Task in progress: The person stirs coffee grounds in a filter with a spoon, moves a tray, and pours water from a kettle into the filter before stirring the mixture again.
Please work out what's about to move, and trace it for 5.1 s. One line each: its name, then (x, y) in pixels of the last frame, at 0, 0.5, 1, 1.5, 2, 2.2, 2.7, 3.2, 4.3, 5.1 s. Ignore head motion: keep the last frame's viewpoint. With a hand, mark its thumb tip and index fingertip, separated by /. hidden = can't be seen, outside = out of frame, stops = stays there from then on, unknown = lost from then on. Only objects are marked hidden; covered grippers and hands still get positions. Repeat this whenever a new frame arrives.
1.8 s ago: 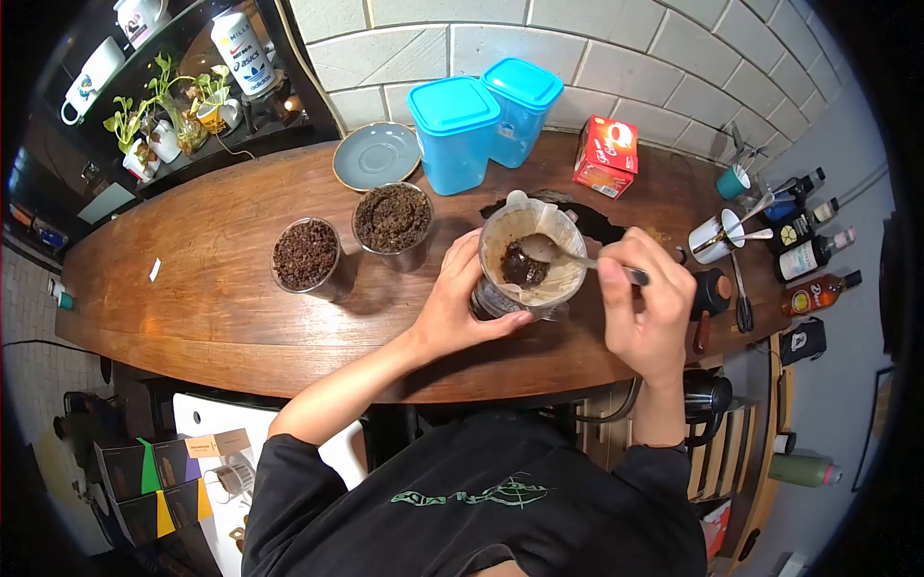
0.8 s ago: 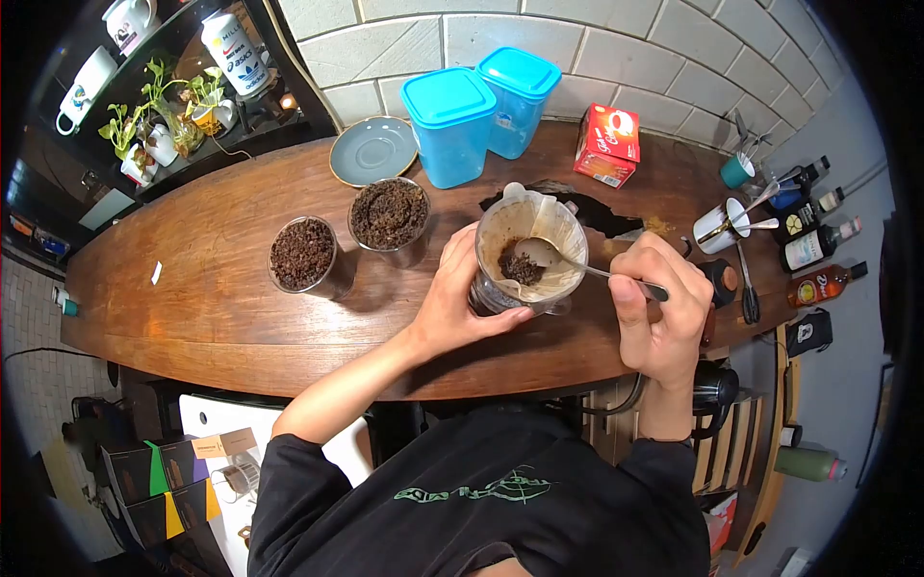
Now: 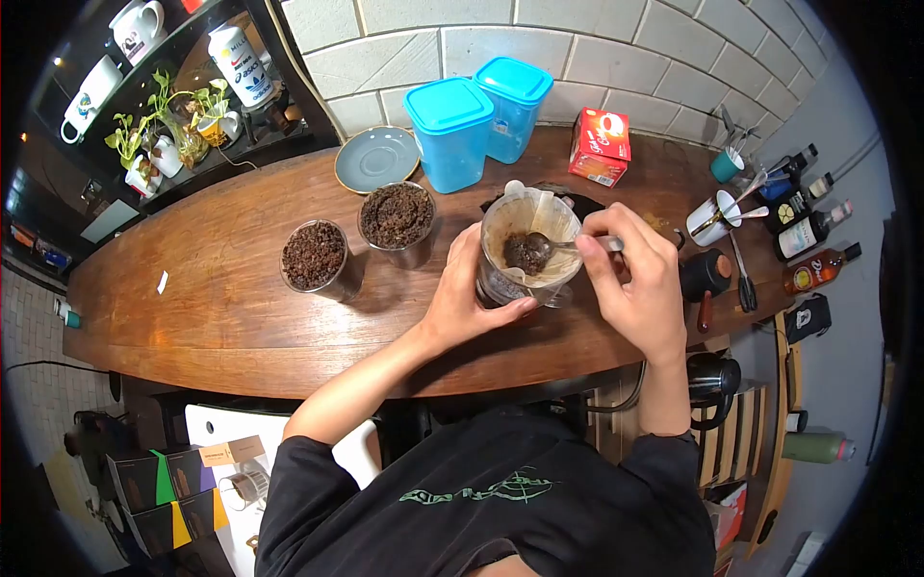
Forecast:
metal spoon: (566, 245) (578, 244) (577, 255) (594, 246) (575, 249) (578, 239) (589, 243) (567, 222) (580, 227) (592, 258)
glass carafe with coffee dripper and paper filter: (528, 245) (535, 244) (529, 244) (513, 255) (518, 266) (518, 265) (521, 261) (524, 255) (521, 250) (544, 289)
left hand: (530, 305)/(498, 223) (534, 300)/(504, 223) (529, 295)/(508, 229) (513, 312)/(476, 236) (513, 327)/(488, 245) (513, 327)/(490, 246) (513, 326)/(495, 248) (515, 320)/(500, 244) (525, 330)/(496, 231) (541, 345)/(519, 275)
right hand: (581, 244)/(591, 241) (622, 243)/(607, 245) (598, 253)/(603, 249) (605, 254)/(614, 242) (590, 274)/(588, 260) (588, 262)/(592, 248) (602, 258)/(608, 246) (573, 234)/(585, 230) (572, 294)/(565, 297) (590, 342)/(580, 356)

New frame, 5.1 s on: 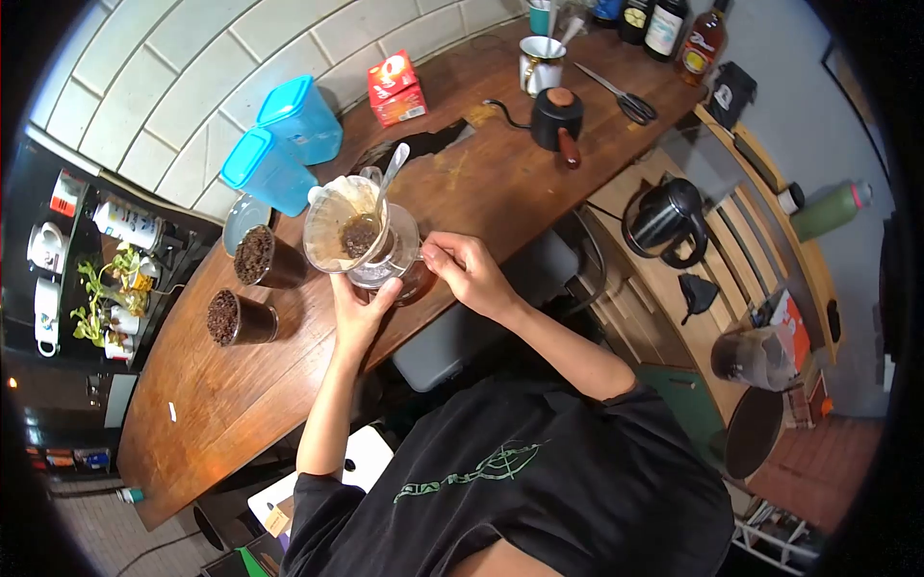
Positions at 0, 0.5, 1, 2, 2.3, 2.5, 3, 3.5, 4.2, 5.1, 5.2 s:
metal spoon: (385, 185) (569, 213) (766, 329) (815, 368) (777, 355) (752, 356) (723, 346) (712, 340) (721, 344) stops
glass carafe with coffee dripper and paper filter: (361, 235) (512, 261) (732, 342) (805, 365) (769, 346) (745, 337) (715, 326) (707, 324) (714, 323) stops
left hand: (398, 280)/(350, 238) (534, 329)/(486, 259) (715, 399)/(714, 348) (790, 404)/(791, 373) (755, 386)/(754, 354) (735, 373)/(735, 339) (711, 352)/(717, 325) (704, 348)/(713, 314) (707, 348)/(716, 324) stops
right hand: (426, 251)/(434, 268) (590, 311)/(579, 322) (747, 396)/(735, 398) (810, 399)/(801, 405) (785, 379)/(772, 385) (763, 366)/(749, 371) (722, 353)/(712, 352) (710, 353)/(701, 351) (729, 401)/(729, 398) (777, 389)/(772, 384) (778, 391)/(773, 386)

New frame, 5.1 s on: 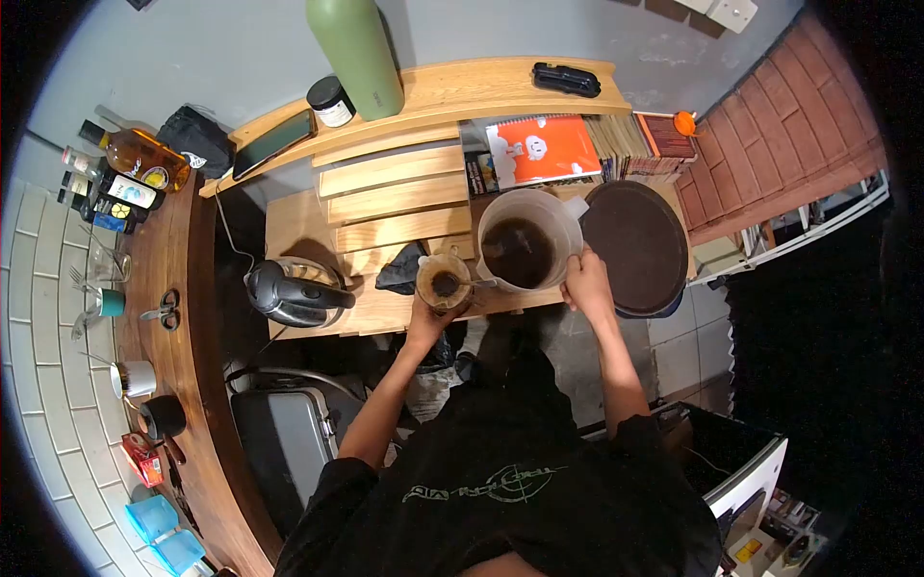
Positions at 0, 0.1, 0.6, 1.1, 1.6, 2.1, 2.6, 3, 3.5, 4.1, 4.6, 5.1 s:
metal spoon: (474, 283) (474, 281) (489, 274) (488, 275) (480, 281) (477, 283) (474, 281) (475, 278) (477, 277) (479, 278) (490, 270) (492, 278)
clear plastic pitcher of dark liquid: (528, 239) (528, 239) (528, 239) (528, 239) (528, 239) (528, 239) (528, 239) (555, 236) (562, 237) (583, 210) stops
small black oblong case: (566, 79) (566, 79) (566, 79) (566, 79) (614, 78) (657, 145) stops
left hand: (466, 306)/(442, 276) (464, 306)/(440, 277) (474, 298)/(452, 268) (485, 300)/(466, 274) (485, 298)/(448, 272) (485, 299)/(457, 287) (483, 300)/(462, 291) (478, 298)/(465, 287) (482, 298)/(460, 287) (480, 300)/(456, 287) (483, 294)/(451, 268) (473, 300)/(452, 269)
right hand: (574, 257)/(566, 252) (581, 255)/(571, 251) (601, 248)/(596, 245) (609, 95)/(617, 73) (634, 95)/(633, 64) (668, 156)/(673, 135) (640, 189)/(636, 184) (593, 233)/(605, 215) (604, 251)/(592, 224) (617, 224)/(605, 203) (530, 288)/(527, 281) (488, 297)/(488, 302)

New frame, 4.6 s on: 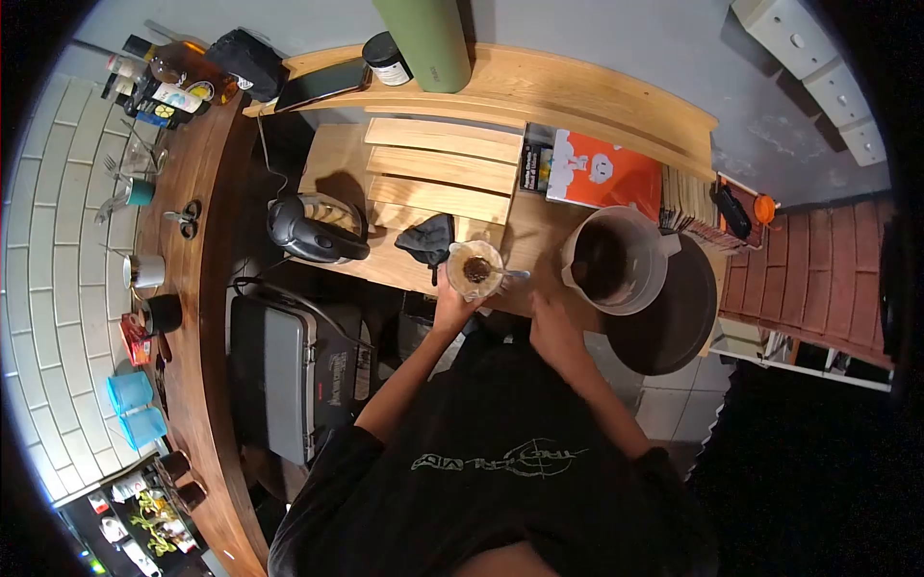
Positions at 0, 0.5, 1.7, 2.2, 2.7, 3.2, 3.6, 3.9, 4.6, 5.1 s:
metal spoon: (507, 273) (507, 280) (625, 170) (660, 54) (665, 54) (632, 156) (543, 246) (515, 288) (523, 285) (515, 274)
glass carafe with coffee dripper and paper filter: (475, 268) (474, 269) (536, 156) (600, 53) (608, 51) (551, 141) (477, 221) (474, 262) (487, 274) (479, 275)
left hand: (492, 293)/(469, 258) (480, 295)/(470, 258) (516, 217)/(507, 132) (598, 89)/(587, 43) (606, 86)/(594, 45) (529, 191)/(530, 132) (466, 267)/(467, 215) (460, 285)/(469, 245) (474, 297)/(474, 261) (479, 300)/(467, 270)
right hand: (534, 312)/(535, 302) (497, 296)/(495, 298) (587, 217)/(592, 229) (643, 103)/(660, 125) (650, 100)/(660, 120) (595, 194)/(603, 214) (519, 262)/(510, 257) (504, 291)/(500, 290) (510, 293)/(510, 296) (503, 290)/(501, 289)

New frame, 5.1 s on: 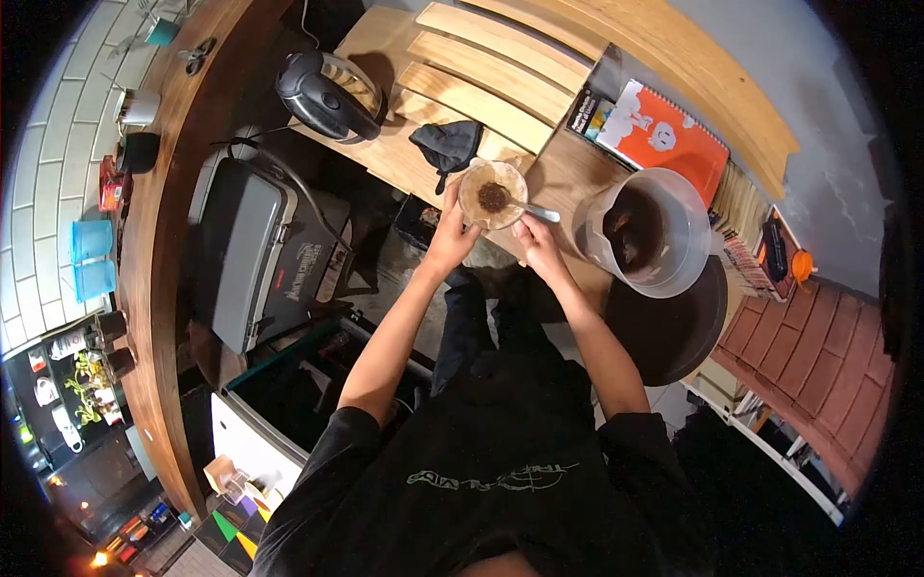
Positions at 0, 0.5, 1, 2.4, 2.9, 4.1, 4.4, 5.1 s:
metal spoon: (533, 209) (533, 196) (528, 196) (509, 189) (502, 195) (513, 191) (496, 195) (525, 201)
right hand: (513, 221)/(510, 222) (526, 221)/(533, 213) (534, 193)/(543, 189) (509, 198)/(512, 194) (512, 206)/(511, 198) (527, 197)/(522, 193) (499, 216)/(497, 202) (538, 196)/(530, 198)

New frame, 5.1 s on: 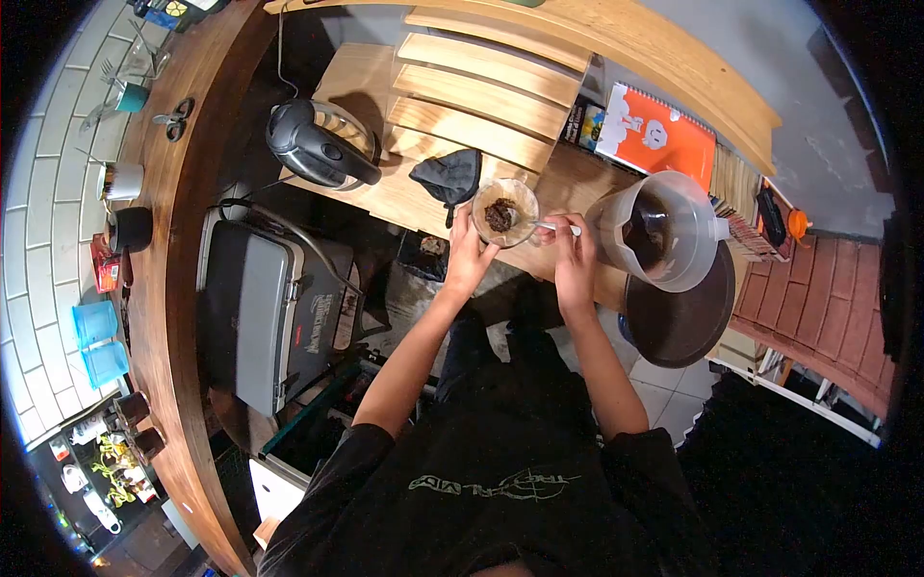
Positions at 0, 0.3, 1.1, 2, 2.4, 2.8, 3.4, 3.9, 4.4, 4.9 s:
metal spoon: (543, 224) (530, 229) (526, 226) (524, 224) (523, 231) (532, 223) (545, 235) stops
round dark brown tray: (681, 304) (681, 304) (681, 304) (681, 304) (681, 304) (681, 304) (681, 304) (681, 304) (664, 280) (680, 308)
left hand: (499, 246)/(485, 206) (499, 246)/(485, 208) (495, 244)/(484, 206) (496, 244)/(485, 211) (496, 244)/(484, 214) (493, 241)/(484, 215) (493, 239)/(478, 206) (492, 293)/(479, 269) (658, 259)/(639, 260) (643, 257)/(646, 265)
right hand: (557, 219)/(548, 221) (548, 242)/(543, 233) (542, 236)/(539, 229) (541, 240)/(537, 234) (537, 241)/(533, 235) (541, 242)/(543, 223) (564, 274)/(582, 268) (652, 346)/(657, 348) (670, 347)/(679, 357) (699, 376)/(699, 372)

